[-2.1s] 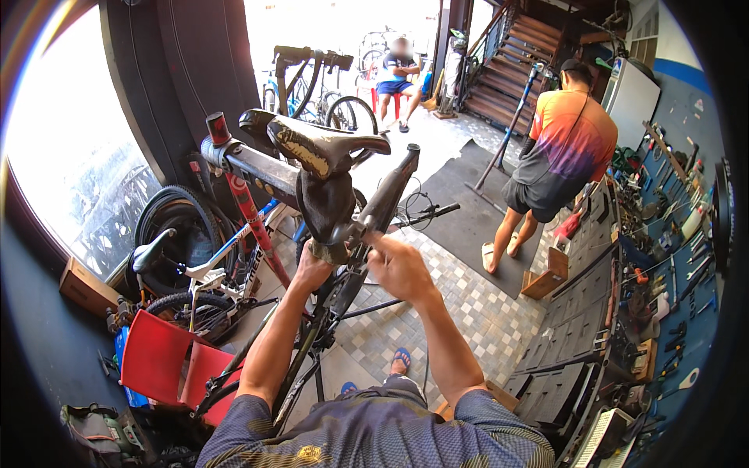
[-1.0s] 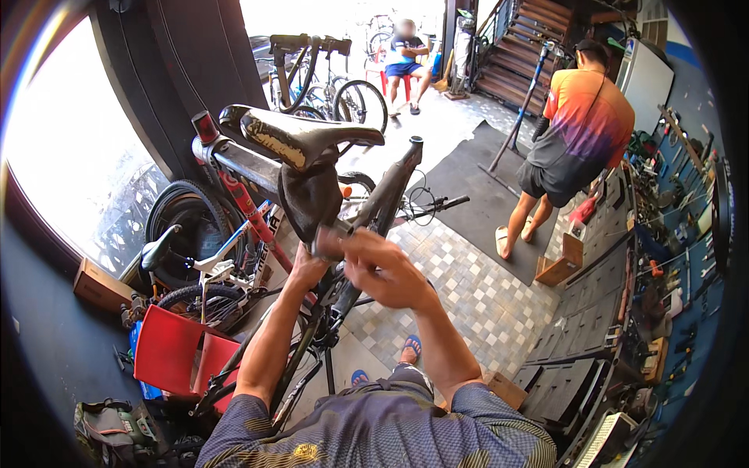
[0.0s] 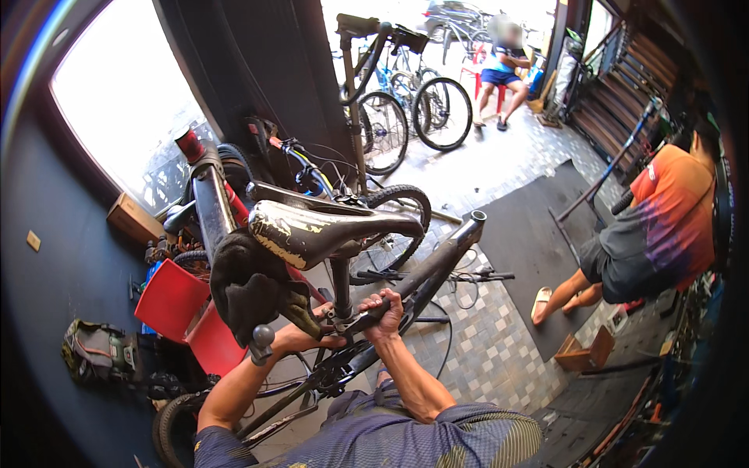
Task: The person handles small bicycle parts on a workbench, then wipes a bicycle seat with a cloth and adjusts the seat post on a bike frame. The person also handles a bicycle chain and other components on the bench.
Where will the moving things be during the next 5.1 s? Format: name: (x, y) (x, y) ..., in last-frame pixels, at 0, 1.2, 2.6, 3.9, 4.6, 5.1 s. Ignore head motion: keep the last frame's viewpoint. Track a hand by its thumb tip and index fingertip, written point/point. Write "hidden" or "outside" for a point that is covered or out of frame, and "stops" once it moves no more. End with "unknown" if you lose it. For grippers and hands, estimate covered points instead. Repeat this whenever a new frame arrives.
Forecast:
black bicycle frame with worn saddle: (357, 328) (491, 165) (450, 104) (441, 92) (441, 88) (439, 86)
grey repair stand with black clamp head: (365, 32) (365, 32) (383, 49) (397, 35) (448, 12) (448, 12)
left hand: (343, 343)/(345, 315) (408, 293)/(371, 296) (357, 19)/(353, 38) (367, 17)/(368, 29) (405, 7)/(375, 24) (429, 9)/(404, 20)
right hand: (389, 289)/(385, 295) (521, 127)/(516, 135) (471, 81)/(465, 81) (460, 72)/(456, 75) (460, 69)/(456, 73) (456, 66)/(454, 70)

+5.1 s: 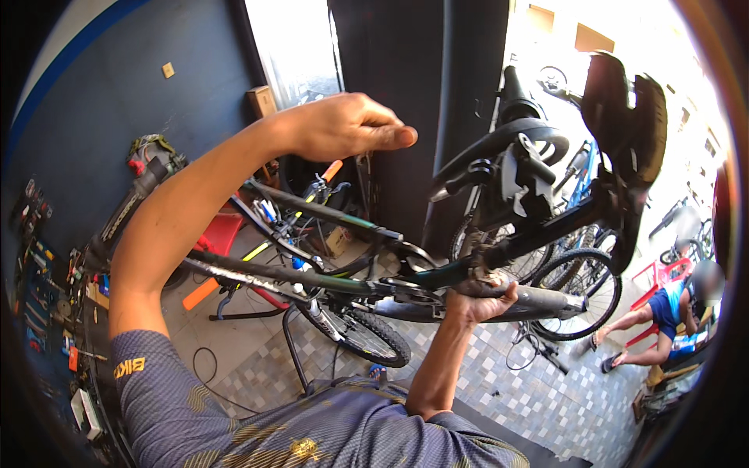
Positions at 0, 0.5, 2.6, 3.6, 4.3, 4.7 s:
black bicycle frame with worn saddle: (433, 281) (422, 281) (431, 267) (433, 271) (438, 271) (450, 284)
grey repair stand with black clamp head: (515, 170) (515, 170) (488, 188) (461, 205) (471, 206) (496, 170)
left hand: (413, 140)/(393, 137) (424, 205)/(424, 158) (447, 199)/(460, 189) (447, 250)/(447, 241) (470, 205)/(470, 168) (457, 228)/(475, 225)
right hand: (516, 283)/(501, 285) (502, 280)/(487, 276) (503, 282)/(489, 278) (505, 286)/(487, 278) (492, 276)/(468, 272) (501, 281)/(466, 282)

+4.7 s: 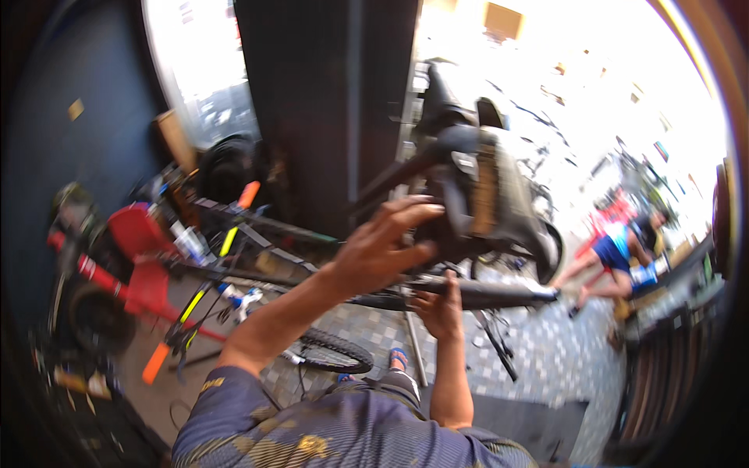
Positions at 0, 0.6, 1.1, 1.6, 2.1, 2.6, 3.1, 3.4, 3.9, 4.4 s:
black bicycle frame with worn saddle: (404, 288) (402, 281) (399, 279) (403, 280) (388, 278) (410, 289) (384, 283) (415, 288) (405, 288) (415, 287)
grey repair stand with black clamp head: (451, 175) (467, 182) (467, 176) (466, 176) (462, 171) (470, 178) (469, 161) (453, 190) (452, 181) (433, 171)
left hand: (416, 242)/(437, 238) (422, 252)/(439, 194) (409, 223)/(438, 196) (426, 183)/(416, 170) (467, 267)/(464, 240) (406, 169)/(411, 148) (468, 210)/(472, 186) (395, 237)/(399, 207) (441, 124)/(438, 100) (411, 264)/(418, 212)
right hand: (455, 274)/(419, 282) (447, 283)/(432, 295) (519, 240)/(510, 227) (503, 224)/(501, 209) (507, 224)/(503, 212) (507, 223)/(501, 209) (495, 231)/(496, 214) (475, 235)/(482, 219) (469, 235)/(475, 222) (470, 233)/(474, 210)

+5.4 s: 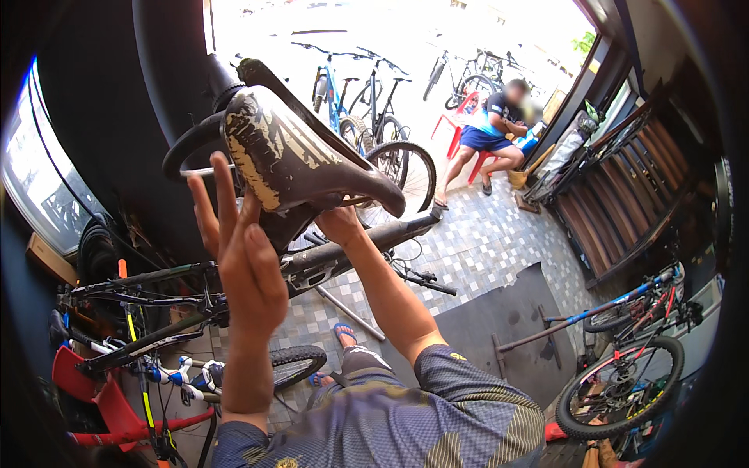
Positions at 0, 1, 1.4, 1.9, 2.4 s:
grey repair stand with black clamp head: (217, 140) (215, 133) (196, 144) stops
left hand: (249, 229)/(251, 178) (175, 245)/(159, 210) (178, 252)/(147, 242) (482, 285)/(473, 278) (505, 219)/(498, 215)
right hand: (311, 205)/(298, 188) (456, 271)/(450, 268) (524, 275)/(521, 276) (530, 245)/(529, 242) (535, 245)/(534, 247)

